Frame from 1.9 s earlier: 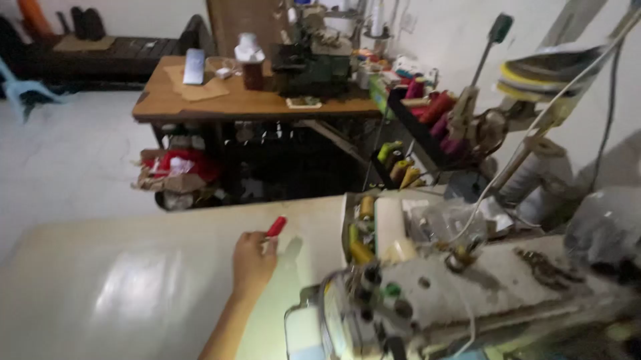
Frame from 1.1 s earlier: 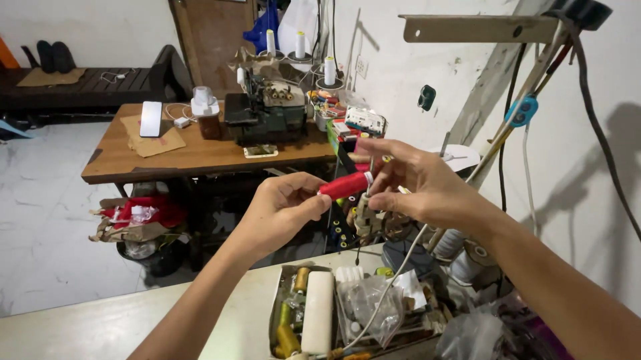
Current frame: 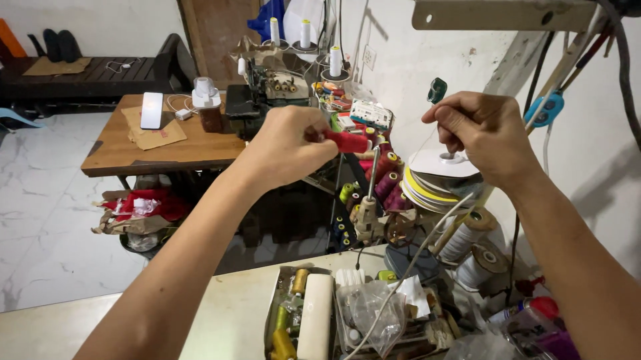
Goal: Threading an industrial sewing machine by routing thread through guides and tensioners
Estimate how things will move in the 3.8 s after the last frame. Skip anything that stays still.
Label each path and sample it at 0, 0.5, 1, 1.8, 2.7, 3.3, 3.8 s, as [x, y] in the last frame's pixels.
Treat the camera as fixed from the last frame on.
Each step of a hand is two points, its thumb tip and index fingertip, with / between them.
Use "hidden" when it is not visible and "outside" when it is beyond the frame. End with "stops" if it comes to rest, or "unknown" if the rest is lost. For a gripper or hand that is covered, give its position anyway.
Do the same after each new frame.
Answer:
red thread spool: [348, 142] [371, 140] [369, 183] stops
left hand: [330, 146]/[326, 150] [349, 136]/[334, 136] [436, 149]/[436, 112] [439, 112]/[434, 105] [401, 73]/[398, 71] [389, 32]/[388, 30] [406, 27]/[405, 24]
right hand: [435, 112]/[425, 120] [450, 129]/[438, 133] [446, 147]/[437, 156] [436, 114]/[438, 128] [449, 75]/[429, 73] [464, 51]/outside [453, 66]/[466, 0]

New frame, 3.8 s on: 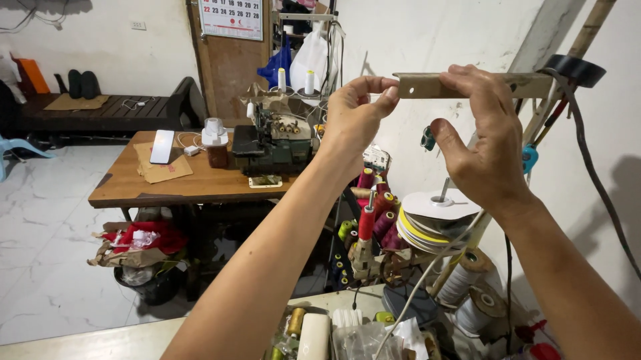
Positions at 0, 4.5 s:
left hand: [398, 92]/[396, 89] outside
right hand: [437, 126]/[444, 78] outside

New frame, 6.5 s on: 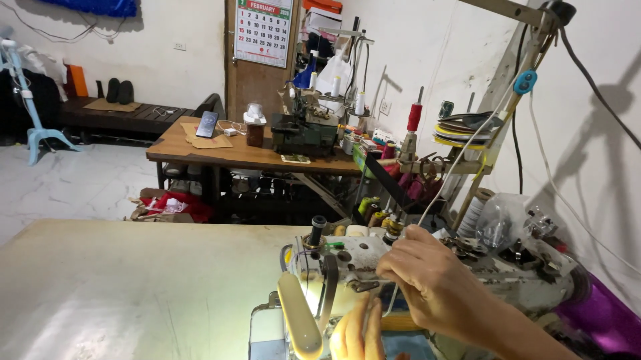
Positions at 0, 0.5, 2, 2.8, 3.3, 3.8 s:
left hand: [404, 346]/[377, 302] [409, 341]/[378, 297] [391, 350]/[370, 310] [396, 346]/[362, 303] [396, 345]/[364, 300] [400, 344]/[367, 298]
right hand: [383, 270]/[385, 284] [394, 267]/[380, 280] [374, 286]/[385, 298] [376, 280]/[369, 289] [388, 281]/[372, 293] [384, 283]/[365, 286]

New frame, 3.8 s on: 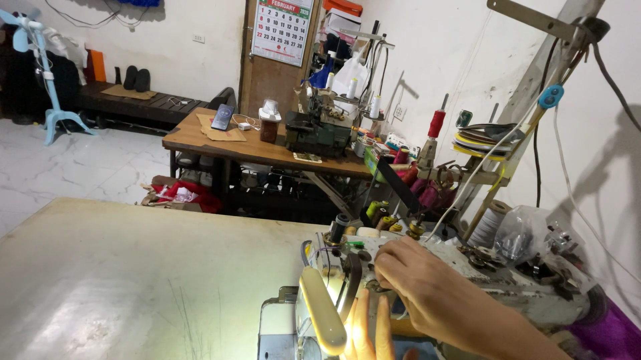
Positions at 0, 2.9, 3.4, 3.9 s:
left hand: [415, 346]/[384, 298] [472, 268]/[491, 257] [454, 248]/[467, 256] [498, 311]/[491, 302]
right hand: [401, 285]/[383, 287] outside unknown

